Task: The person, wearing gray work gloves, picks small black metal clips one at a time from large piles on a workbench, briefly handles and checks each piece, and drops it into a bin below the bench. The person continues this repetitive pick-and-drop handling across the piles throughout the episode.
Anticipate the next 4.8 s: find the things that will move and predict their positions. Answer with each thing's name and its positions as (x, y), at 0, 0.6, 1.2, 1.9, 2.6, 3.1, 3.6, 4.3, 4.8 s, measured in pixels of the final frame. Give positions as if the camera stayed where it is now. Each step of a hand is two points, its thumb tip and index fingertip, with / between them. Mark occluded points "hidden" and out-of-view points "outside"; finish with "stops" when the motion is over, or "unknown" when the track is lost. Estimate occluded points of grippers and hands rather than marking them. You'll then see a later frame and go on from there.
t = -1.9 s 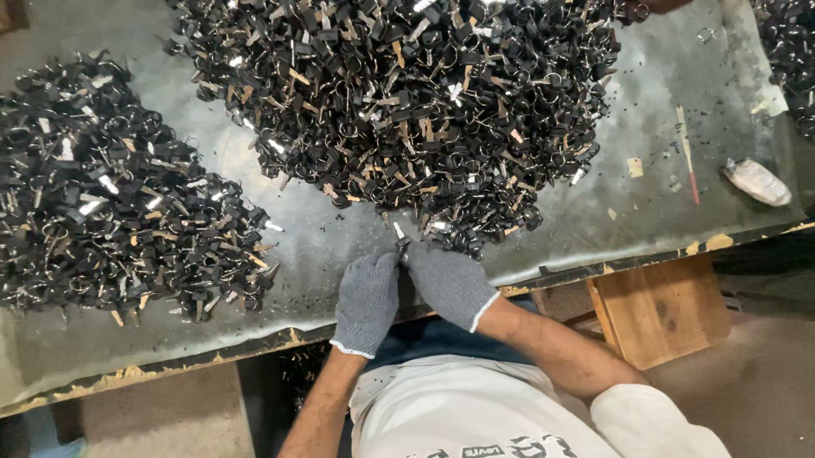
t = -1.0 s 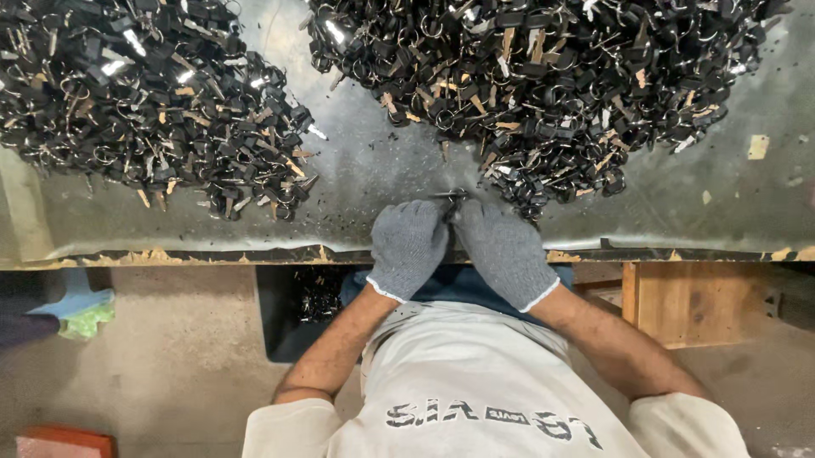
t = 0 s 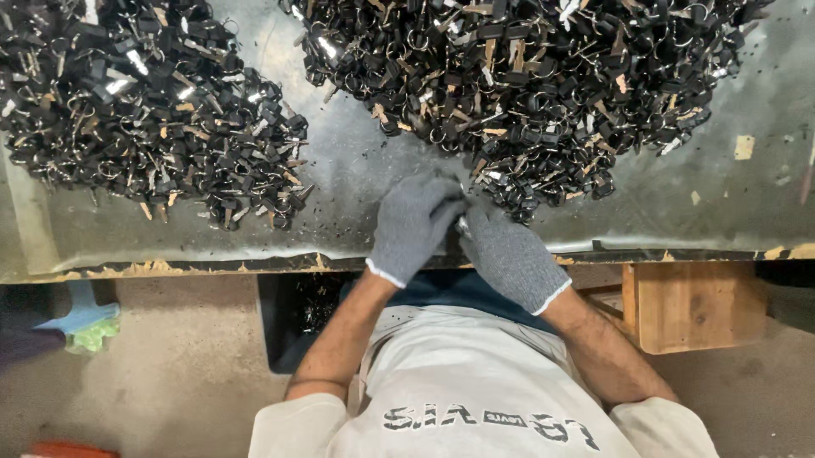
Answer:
small metal cutter: (462, 224) (457, 216) (452, 209) (448, 209) (446, 207) (444, 205) hidden hidden hidden
black-headed keys on ring: (453, 193) (440, 192) (433, 194) (442, 195) (443, 196) (439, 195) (435, 193) (445, 217) (440, 205)
left hand: (456, 198)/(454, 183) (426, 219)/(425, 208) (432, 227)/(429, 208) (430, 214)/(425, 200) (428, 218)/(430, 198) (427, 216)/(429, 204) (422, 224)/(428, 197) (419, 226)/(418, 211) (425, 230)/(430, 205)
right hand: (464, 240)/(473, 207) (454, 220)/(462, 208) (452, 223)/(460, 195) (441, 225)/(456, 210) (455, 222)/(461, 212) (445, 219)/(447, 202) (452, 225)/(461, 208) (451, 234)/(465, 215) (448, 227)/(455, 199)

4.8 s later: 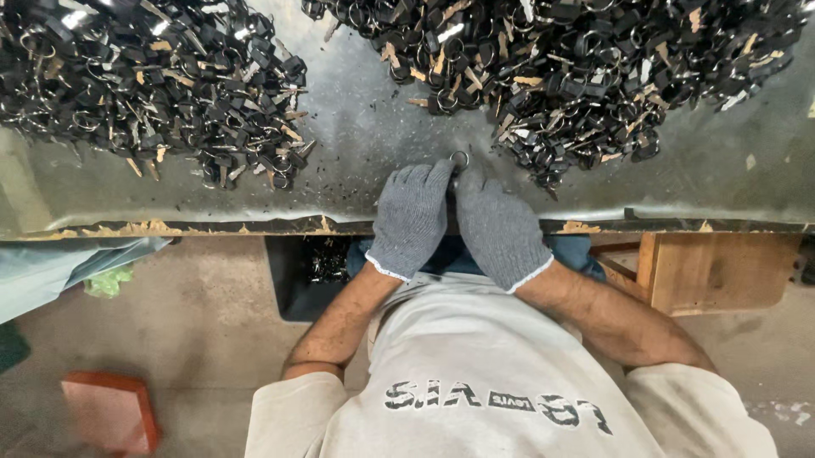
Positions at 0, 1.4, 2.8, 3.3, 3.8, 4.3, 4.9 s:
small metal cutter: hidden hidden hidden (457, 166) (465, 160) (453, 187) (463, 189)
black-headed keys on ring: hidden (480, 152) (462, 150) (457, 148) (451, 148) (456, 175) (456, 167)
left hand: (440, 191)/(447, 164) (471, 168)/(459, 153) (441, 182)/(444, 164) (439, 181)/(440, 156) (436, 181)/(440, 150) (442, 197)/(436, 198) (444, 207)/(440, 201)
right hand: (466, 188)/(475, 156) (465, 229)/(473, 211) (473, 178)/(477, 169) (470, 178)/(475, 166) (456, 180)/(471, 139) (465, 194)/(479, 157) (456, 211)/(460, 189)

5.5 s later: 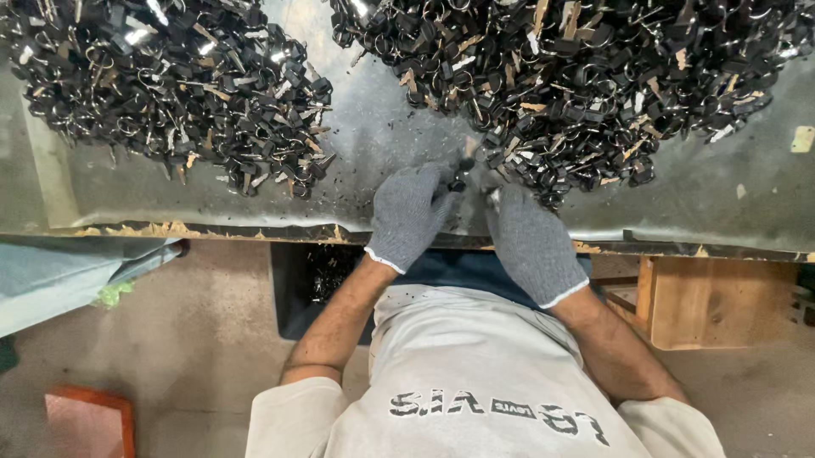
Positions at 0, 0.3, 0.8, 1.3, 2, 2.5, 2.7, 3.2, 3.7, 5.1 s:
small metal cutter: (494, 197) (487, 198) (475, 200) (463, 201) (460, 208) (478, 195) (486, 189) (468, 197) (458, 183) (472, 191)
black-headed keys on ring: (462, 169) (455, 175) (465, 176) (465, 169) (466, 185) (472, 191) (466, 181) hidden hidden hidden
left hand: (457, 196)/(452, 177) (449, 199)/(453, 183) (452, 202)/(456, 185) (447, 202)/(459, 177) (453, 213)/(449, 209) (456, 207)/(444, 207) (457, 211)/(441, 212) (447, 180)/(451, 148) (436, 180)/(435, 170) (446, 196)/(446, 184)
right hand: (484, 210)/(500, 189) (473, 195)/(479, 158) (480, 196)/(485, 173) (465, 217)/(475, 174) (467, 220)/(480, 208) (489, 201)/(496, 186) (476, 212)/(491, 192) (472, 212)/(489, 192) (464, 194)/(472, 179) (468, 207)/(485, 176)

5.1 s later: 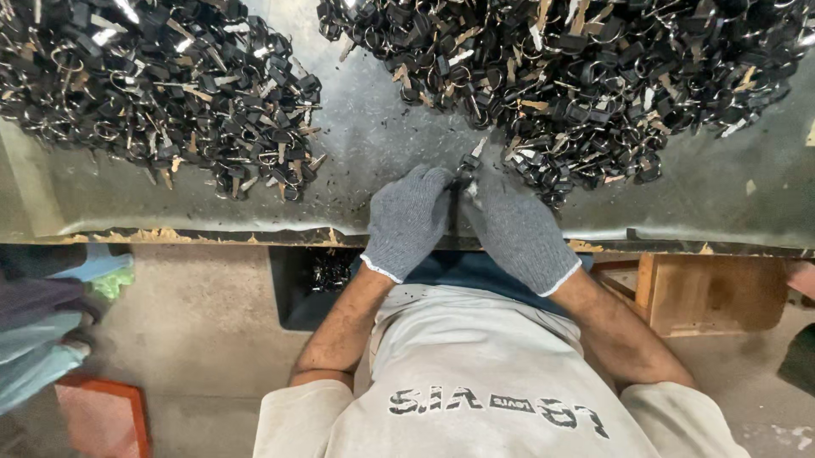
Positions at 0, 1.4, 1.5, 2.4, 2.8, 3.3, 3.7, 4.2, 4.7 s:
small metal cutter: (471, 190) hidden hidden hidden hidden hidden (453, 228) (464, 187) (466, 196)
black-headed keys on ring: (467, 167) (470, 161) (472, 164) (466, 167) (476, 174) (460, 183) hidden hidden hidden
black-headed keys on ring: hidden hidden hidden hidden hidden hidden (459, 188) (467, 169) (466, 172)
left hand: (445, 195)/(444, 183) (445, 199)/(457, 174) (445, 199)/(458, 173) (446, 201)/(460, 172) (445, 210)/(455, 184) (449, 207)/(455, 189) (443, 184)/(457, 156) (446, 190)/(446, 179) (447, 196)/(450, 181)
right hand: (468, 206)/(485, 174) (482, 200)/(487, 180) (466, 209)/(473, 189) (474, 205)/(481, 186) (475, 210)/(484, 198) (482, 199)/(489, 170) (457, 244)/(466, 216) (466, 202)/(478, 190) (477, 195)/(484, 187)

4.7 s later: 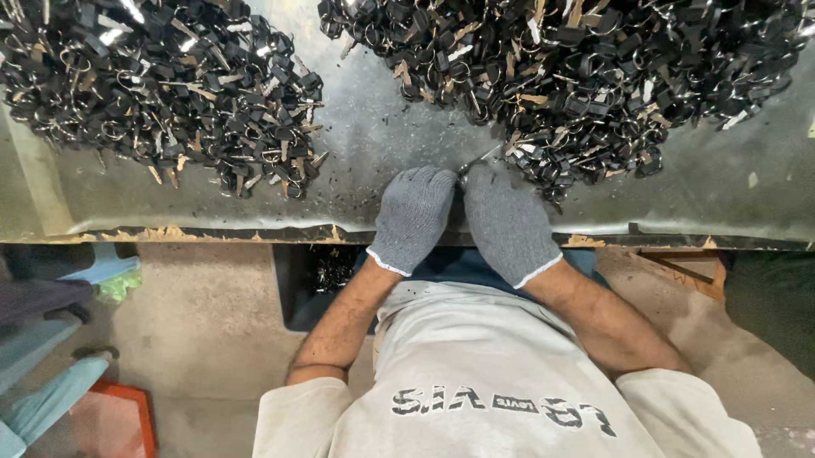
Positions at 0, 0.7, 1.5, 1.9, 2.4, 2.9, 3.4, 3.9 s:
small metal cutter: (467, 192) (469, 203) (491, 216) (501, 223) (494, 198) (495, 193) (496, 188) (482, 200)
black-headed keys on ring: (467, 168) (418, 153) hidden hidden hidden hidden hidden hidden
black-headed keys on ring: hidden hidden (507, 196) (473, 154) (483, 156) (482, 168) (484, 167) (484, 182)
left hand: (449, 192)/(451, 177) (404, 159)/(397, 151) (485, 205)/(508, 175) (465, 207)/(474, 182) (467, 186)/(461, 170) (461, 206)/(459, 188) (469, 205)/(461, 199) (469, 207)/(464, 196)
right hand: (478, 191)/(486, 182) (469, 216)/(484, 185) (485, 269)/(497, 251) (499, 237)/(515, 217) (491, 209)/(502, 162) (489, 204)/(497, 191) (488, 201)/(508, 183) (488, 205)/(500, 196)

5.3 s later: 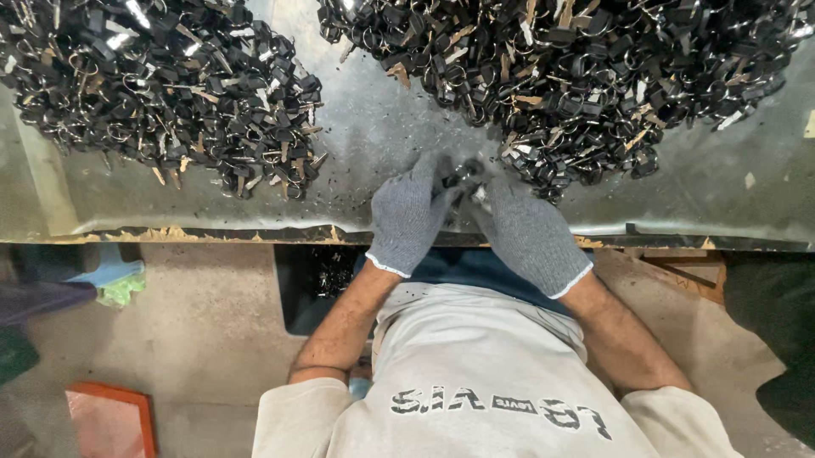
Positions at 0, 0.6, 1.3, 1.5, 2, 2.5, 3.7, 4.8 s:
small metal cutter: (480, 195) (480, 186) (479, 176) (483, 196) (484, 202) (503, 191) hidden (468, 188)
black-headed keys on ring: (463, 173) (468, 173) (457, 167) (472, 187) (455, 190) hidden hidden hidden
left hand: (453, 195)/(438, 164) (448, 195)/(448, 184) (449, 198)/(444, 173) (447, 202)/(441, 198) (462, 221)/(440, 225) (448, 192)/(442, 149) (452, 190)/(448, 182) (449, 204)/(452, 185)
right hand: (477, 212)/(493, 177) (483, 194)/(496, 172) (471, 192)/(489, 164) (482, 214)/(497, 193) (478, 217)/(486, 189) (494, 206)/(500, 188) (483, 201)/(493, 192) (476, 198)/(486, 187)

